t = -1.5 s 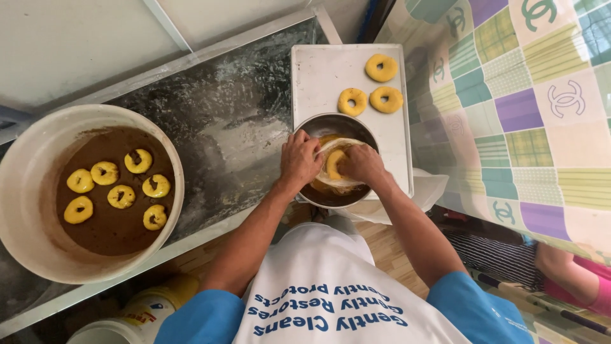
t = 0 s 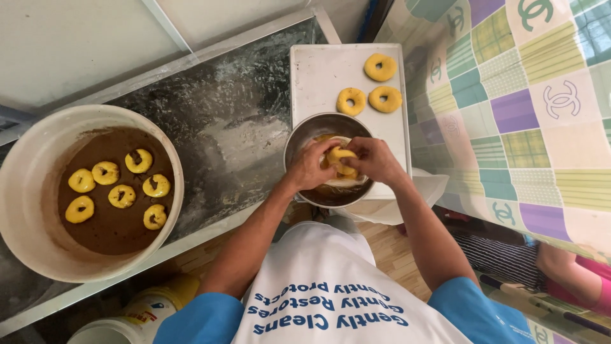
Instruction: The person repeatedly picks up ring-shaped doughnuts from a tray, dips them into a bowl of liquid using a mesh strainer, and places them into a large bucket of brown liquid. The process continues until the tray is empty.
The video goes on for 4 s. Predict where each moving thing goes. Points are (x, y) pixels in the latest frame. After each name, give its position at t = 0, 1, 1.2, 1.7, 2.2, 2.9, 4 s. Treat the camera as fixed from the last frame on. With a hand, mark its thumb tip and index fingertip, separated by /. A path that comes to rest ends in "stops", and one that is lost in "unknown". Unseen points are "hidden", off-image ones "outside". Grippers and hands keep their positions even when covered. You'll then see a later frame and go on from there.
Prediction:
yellow ring doughnut: (341, 160) (329, 156) (328, 154) (323, 152) (331, 151) (341, 155) (347, 163)
yellow ring doughnut: (349, 172) (340, 168) (338, 168) (353, 148) (354, 140) (359, 139) (359, 145)
left hand: (333, 171)/(341, 145) (330, 156)/(329, 149) (327, 154)/(327, 146) (323, 153)/(323, 143) (332, 151)/(334, 139) (341, 164)/(341, 154) (348, 168)/(348, 134)
right hand: (343, 162)/(344, 153) (337, 169)/(346, 162) (338, 171)/(343, 157) (354, 156)/(364, 143) (360, 148)/(366, 136) (363, 148)/(373, 137) (365, 151)/(375, 142)

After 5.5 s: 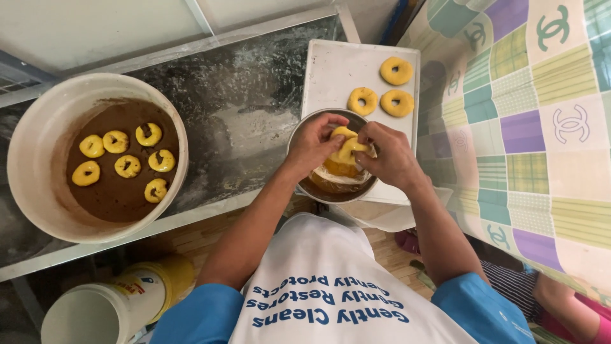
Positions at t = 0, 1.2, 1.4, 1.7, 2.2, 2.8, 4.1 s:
yellow ring doughnut: (342, 137) (336, 145) (281, 159) (210, 175) (115, 198) (99, 187) (116, 192)
yellow ring doughnut: (354, 149) (346, 154) (336, 149) (235, 131) (139, 181) (127, 124) (127, 124)
left hand: (345, 139)/(348, 119) (340, 156)/(337, 132) (332, 158)/(329, 135) (225, 150)/(219, 130) (102, 194)/(107, 197) (87, 179)/(89, 173) (363, 105)/(350, 95)
right hand: (360, 156)/(363, 143) (343, 160)/(342, 143) (328, 155)/(330, 141) (198, 132)/(196, 114) (110, 175)/(112, 169) (124, 129)/(134, 126) (391, 110)/(403, 101)

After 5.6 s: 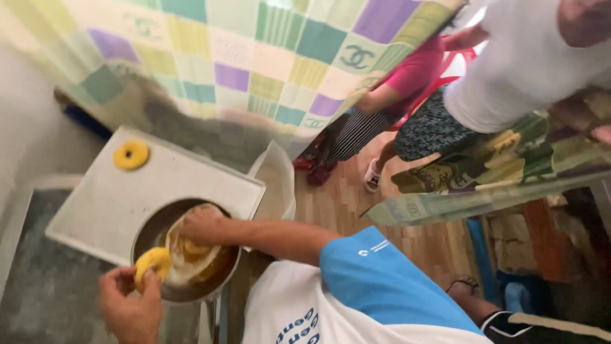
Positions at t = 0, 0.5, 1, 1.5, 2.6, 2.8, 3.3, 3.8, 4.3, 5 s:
yellow ring doughnut: (152, 268) (154, 248) (163, 254) (191, 239) (197, 243) (193, 243) (171, 249) (168, 251) (163, 252) (156, 255)
yellow ring doughnut: (195, 247) (195, 241) (191, 226) (194, 222) (187, 227) (181, 226) (169, 226) (165, 229) (162, 230) (160, 231)
left hand: (147, 272)/(132, 272) (155, 252)/(137, 251) (171, 252)/(155, 249) (196, 240)/(187, 236) (198, 246)/(186, 247) (201, 246)/(186, 246) (184, 249)/(165, 248) (182, 249)/(164, 250) (178, 249)/(160, 251) (172, 252)/(156, 255)
right hand: (191, 236)/(192, 235) (197, 238)/(186, 235) (193, 228)/(189, 214) (195, 223)/(190, 214) (191, 227)/(190, 218) (191, 230)/(186, 218) (179, 227)/(170, 217) (178, 231)/(168, 223) (175, 231)/(164, 223) (172, 233)/(161, 224)

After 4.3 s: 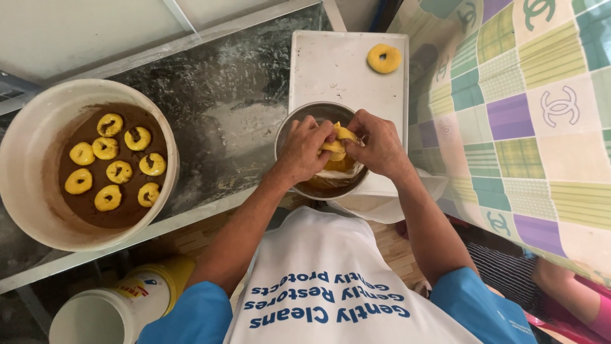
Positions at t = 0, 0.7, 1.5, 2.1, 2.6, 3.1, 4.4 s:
yellow ring doughnut: (333, 149) (331, 147) (330, 143) (326, 143) (288, 149) (46, 183) (31, 193)
yellow ring doughnut: (346, 135) (345, 135) (345, 134) (346, 137) (332, 133) (127, 125) (120, 129)
left hand: (330, 154)/(327, 142) (328, 152)/(325, 142) (329, 151)/(325, 141) (331, 155)/(326, 145) (307, 146)/(299, 139) (96, 183)/(80, 174) (133, 146)/(132, 137)
right hand: (346, 145)/(351, 133) (345, 144)/(351, 132) (348, 146)/(352, 134) (348, 149)/(355, 135) (340, 135)/(347, 127) (132, 119)/(136, 109) (189, 119)/(188, 106)

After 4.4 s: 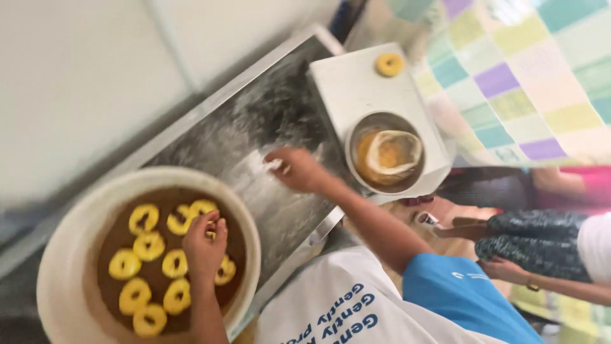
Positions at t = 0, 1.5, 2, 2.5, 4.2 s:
yellow ring doughnut: (389, 64) hidden hidden hidden (360, 167)
right hand: (272, 171)/(265, 160) (394, 71)/(401, 56) unknown

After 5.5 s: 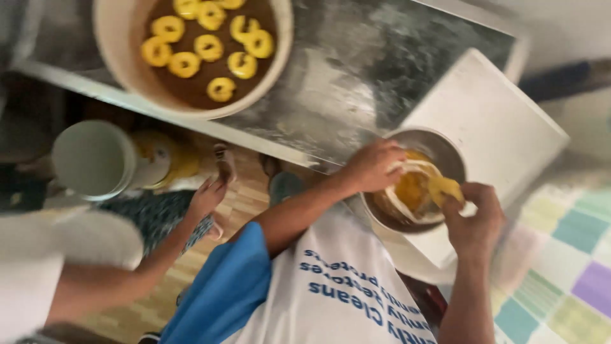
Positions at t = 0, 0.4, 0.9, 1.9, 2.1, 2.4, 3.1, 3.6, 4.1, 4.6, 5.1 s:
yellow ring doughnut: (445, 191) (443, 191) (444, 190) (458, 181) (456, 185) (451, 189) (449, 188) (447, 190) (443, 187) stops
left hand: (400, 170)/(406, 161) (403, 168)/(402, 162) (403, 167)/(402, 161) (389, 165)/(395, 155) (388, 167)/(392, 156) (391, 166)/(398, 157) (393, 163)/(393, 156) (393, 164)/(394, 157) (388, 163)/(386, 162) (373, 160)/(372, 156) (363, 145)/(363, 142)
right hand: (450, 199)/(463, 188) (452, 197)/(454, 178) (453, 198)/(455, 180) (463, 191)/(470, 174) (460, 193)/(467, 179) (464, 198)/(465, 186) (460, 189)/(465, 183) (458, 191)/(461, 182) (453, 191)/(457, 184) (450, 190)/(452, 179) (452, 188)/(456, 178)

